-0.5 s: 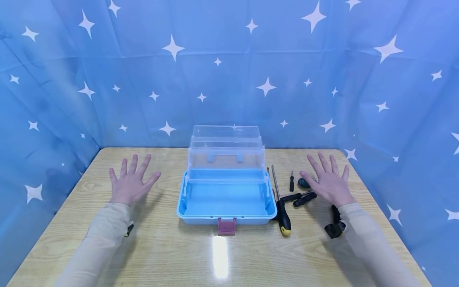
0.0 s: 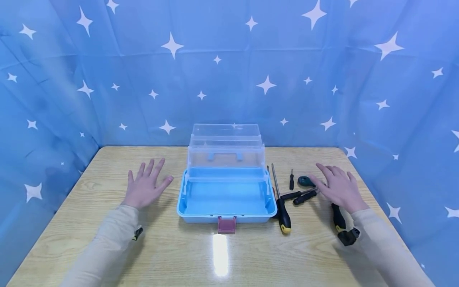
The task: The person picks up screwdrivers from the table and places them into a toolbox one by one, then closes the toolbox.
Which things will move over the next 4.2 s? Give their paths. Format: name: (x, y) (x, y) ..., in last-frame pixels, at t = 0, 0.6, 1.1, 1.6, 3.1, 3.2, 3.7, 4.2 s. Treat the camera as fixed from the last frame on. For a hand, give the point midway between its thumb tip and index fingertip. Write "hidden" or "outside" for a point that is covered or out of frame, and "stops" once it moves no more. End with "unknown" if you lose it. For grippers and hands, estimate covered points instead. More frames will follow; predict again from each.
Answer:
slim black and yellow screwdriver: (336, 209) (336, 209) (336, 209) (334, 201) (336, 185) (335, 184) (329, 179) (320, 175)
right hand: (320, 171) (329, 188) (332, 193) (338, 203) (348, 190) (347, 188) (340, 181) (331, 175)

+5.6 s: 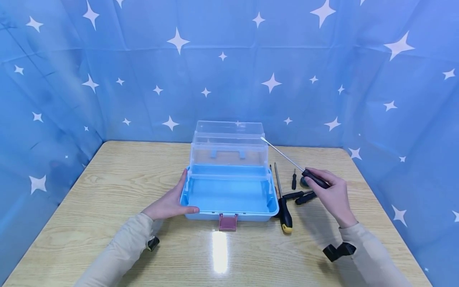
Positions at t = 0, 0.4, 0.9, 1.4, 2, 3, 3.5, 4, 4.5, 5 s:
slim black and yellow screwdriver: (302, 170) (290, 174) (277, 177) (267, 181) (254, 189) (237, 199) (235, 202) (234, 206) (237, 209) (237, 209)
right hand: (314, 174) (302, 177) (291, 180) (280, 184) (266, 191) (249, 200) (247, 202) (246, 205) (252, 200) (268, 194)

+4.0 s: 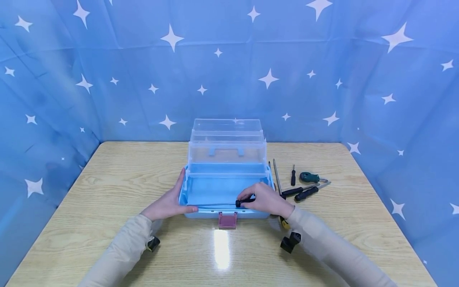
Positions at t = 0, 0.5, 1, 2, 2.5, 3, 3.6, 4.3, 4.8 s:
large black and yellow screwdriver: (280, 192) (280, 192) (280, 192) (280, 192) (280, 192) (281, 196) (282, 192) (286, 188) (289, 183)
right hand: (245, 203) (251, 198) (267, 191) (289, 195) (291, 200) (289, 204) (291, 204) (297, 196) (301, 189)

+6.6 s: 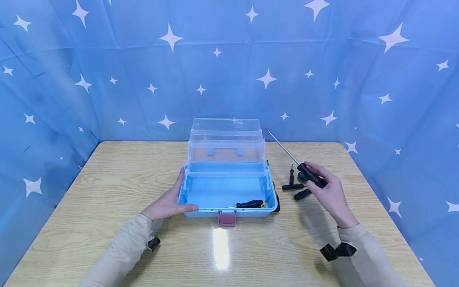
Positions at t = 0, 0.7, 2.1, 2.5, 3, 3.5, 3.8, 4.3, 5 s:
large black and yellow screwdriver: (298, 164) (289, 165) (254, 185) (249, 187) (240, 193) (234, 195) (231, 197) stops
right hand: (313, 171) (304, 172) (273, 189) (269, 189) (258, 194) (251, 196) (248, 196) (248, 195) (278, 187)

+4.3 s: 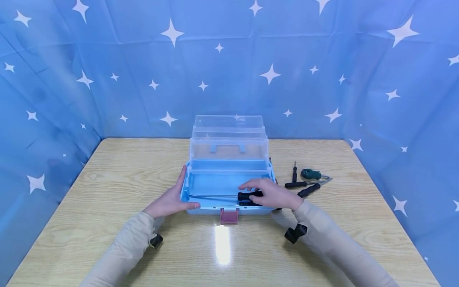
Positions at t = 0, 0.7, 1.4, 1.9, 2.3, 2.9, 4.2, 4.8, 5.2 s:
orange and black screwdriver: (277, 184) (277, 184) (277, 184) (277, 184) (277, 184) (278, 183) (284, 179) (291, 174) (296, 172)
right hand: (250, 193) (281, 185) (286, 186) (281, 187) (281, 187) (281, 185) (292, 181) (300, 177) (307, 175)

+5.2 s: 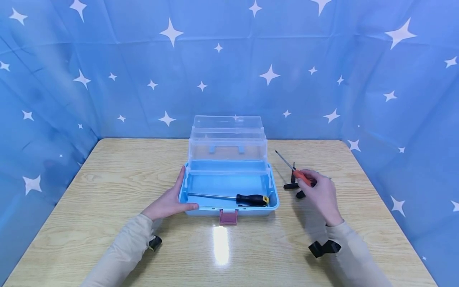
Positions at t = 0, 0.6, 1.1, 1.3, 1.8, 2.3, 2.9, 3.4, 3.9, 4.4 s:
orange and black screwdriver: (296, 172) (297, 169) (292, 168) (286, 170) (272, 176) (258, 182) (248, 187) (241, 190) (238, 191) (236, 190)
right hand: (306, 176) (307, 172) (303, 171) (297, 173) (283, 179) (270, 185) (258, 190) (250, 192) (247, 192) (249, 187)

